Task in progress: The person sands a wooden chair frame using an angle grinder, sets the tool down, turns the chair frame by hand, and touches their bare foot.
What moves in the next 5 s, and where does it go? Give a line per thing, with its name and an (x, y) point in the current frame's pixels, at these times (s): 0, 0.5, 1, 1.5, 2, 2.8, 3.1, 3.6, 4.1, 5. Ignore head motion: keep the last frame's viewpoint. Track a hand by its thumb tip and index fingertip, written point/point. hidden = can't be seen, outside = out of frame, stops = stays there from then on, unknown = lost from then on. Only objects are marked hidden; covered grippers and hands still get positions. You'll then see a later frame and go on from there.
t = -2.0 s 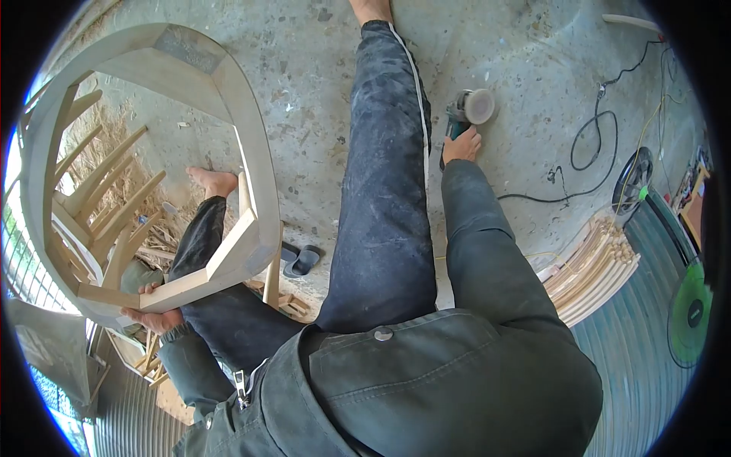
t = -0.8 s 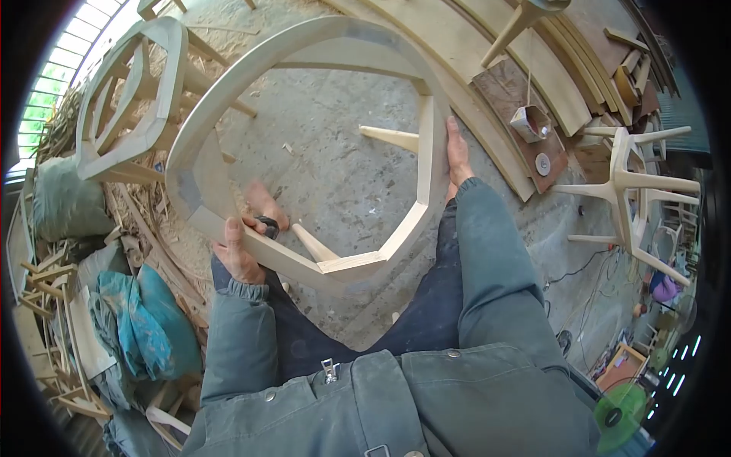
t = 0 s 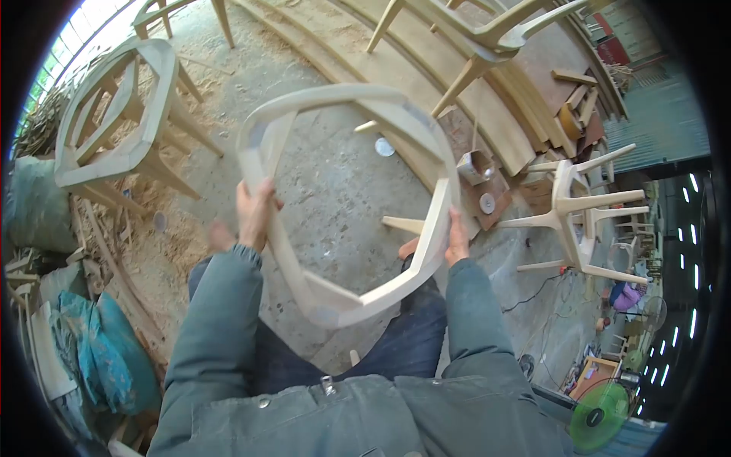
light wooden chair frame: (348, 203) (339, 158) stops
left hand: (270, 179)/(262, 178) (242, 314)/(219, 284) (276, 438)/(267, 415) unknown
right hand: (454, 206)/(445, 211) (411, 312)/(422, 294) (426, 361)/(437, 345) (329, 362)/(335, 328) (341, 352)/(344, 319) (334, 353)/(337, 325) (331, 348)/(337, 320) (339, 357)/(344, 328) (351, 369)/(356, 339) (303, 411)/(307, 384)

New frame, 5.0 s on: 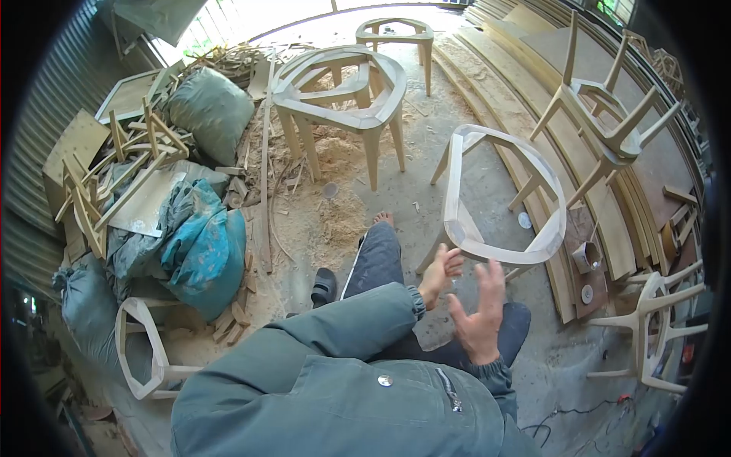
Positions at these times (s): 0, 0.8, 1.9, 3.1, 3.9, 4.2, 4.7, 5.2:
light wooden chair frame: (339, 91) (339, 91) (339, 91) (339, 91) (339, 91) (339, 91) (343, 90) (387, 69)
left hand: (454, 254)/(467, 253) (414, 296)/(412, 278) unknown
right hand: (449, 296)/(471, 268) (510, 290)/(515, 289) (509, 304)/(522, 294) (509, 299)/(515, 296) (464, 149)/(462, 141) (411, 82)/(416, 88) (399, 70)/(399, 82) (448, 72)/(443, 90)

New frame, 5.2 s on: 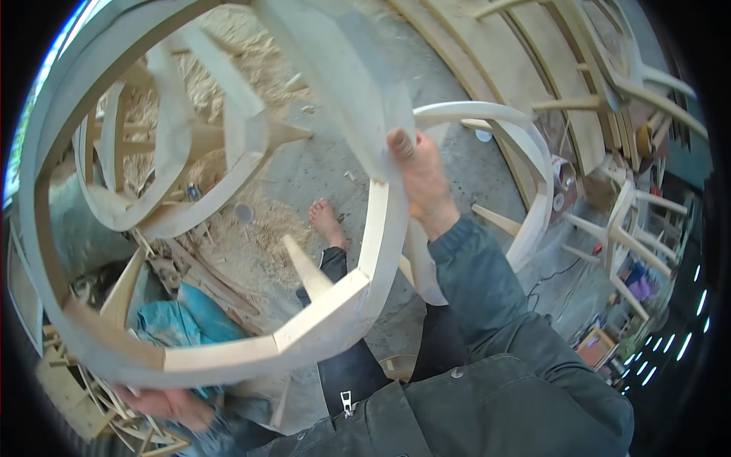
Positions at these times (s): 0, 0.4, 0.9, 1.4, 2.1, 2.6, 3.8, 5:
light wooden chair frame: (217, 183) (420, 238) (528, 306) (555, 415) (491, 397) (516, 391) (508, 266) (494, 280)
left hand: (112, 376)/(111, 345) (252, 447)/(219, 418) (447, 443)/(435, 447) (550, 410)/(562, 425) outside/(429, 445) (425, 445)/(418, 438) (492, 345)/(490, 338) (417, 336)/(407, 332)
right hand: (396, 137)/(374, 134) (536, 233)/(496, 212) (533, 269)/(516, 246) (578, 423)/(597, 395) (530, 404)/(544, 395) (552, 395)/(557, 392) (502, 290)/(511, 271) (472, 326)/(479, 313)

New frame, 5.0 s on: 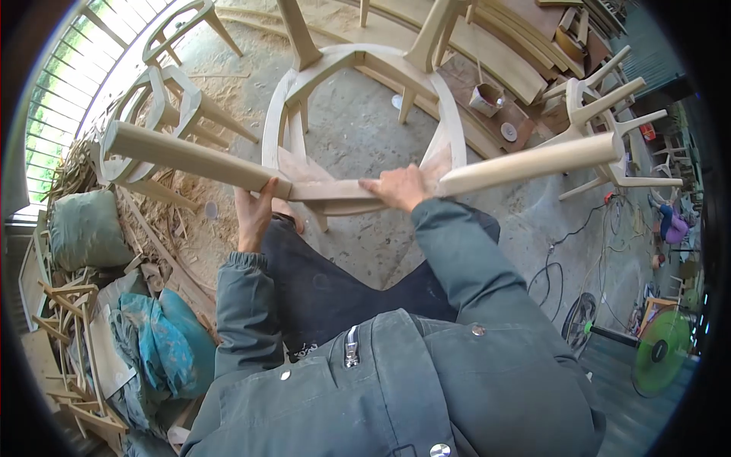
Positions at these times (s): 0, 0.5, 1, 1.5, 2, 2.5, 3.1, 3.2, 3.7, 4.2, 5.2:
light wooden chair frame: (363, 126) (364, 129) (377, 132) stops
left hand: (274, 183)/(259, 173) (286, 194)/(259, 181) (290, 273)/(271, 252) (290, 289)/(281, 296) (323, 314)/(322, 306) outside/(148, 416) unknown
right hand: (362, 185)/(388, 191) (394, 188)/(403, 187) (468, 258)/(474, 245) (462, 304)/(470, 307) (438, 311)/(447, 304) (376, 274)/(374, 263) (366, 275)/(366, 258) (369, 273)/(369, 257) stops

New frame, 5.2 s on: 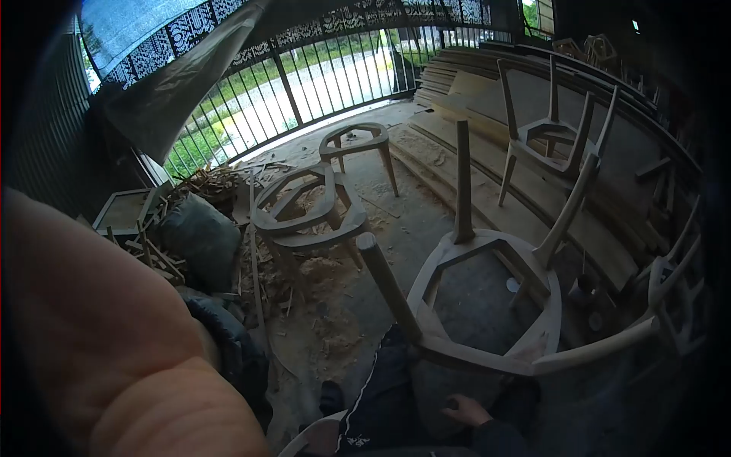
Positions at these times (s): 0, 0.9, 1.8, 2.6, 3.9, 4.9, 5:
light wooden chair frame: (485, 297) (485, 297) (500, 302) (496, 302) (486, 300) stops
right hand: (442, 411)/(449, 399) (442, 407)/(448, 395) (446, 409)/(450, 398) (446, 406)/(451, 395) (492, 412)/(504, 395) (496, 397)/(504, 386) (496, 396)/(503, 385)

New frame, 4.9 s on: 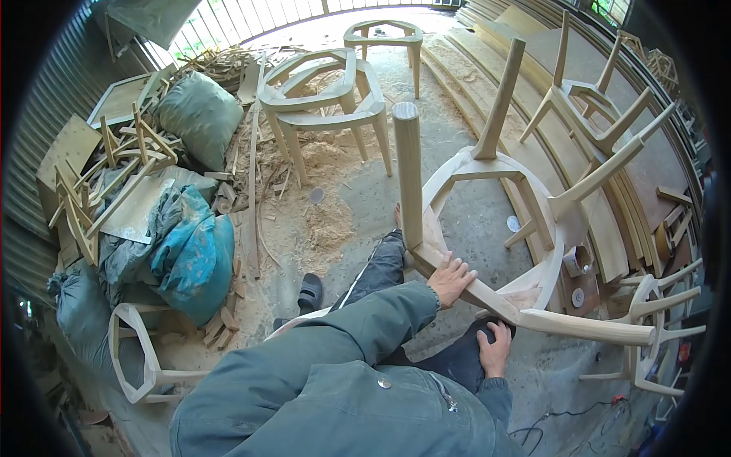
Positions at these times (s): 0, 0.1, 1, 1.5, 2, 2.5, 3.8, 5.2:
light wooden chair frame: (493, 228) (494, 227) (491, 228) (492, 227) (494, 231) (506, 229) (507, 247) (512, 229)
right hand: (480, 335)/(490, 326) (480, 334)/(489, 325) (485, 335)/(494, 327) (484, 333)/(494, 325) (487, 335)/(497, 326) (487, 334)/(497, 327) (493, 341)/(502, 335) (504, 371)/(515, 366)

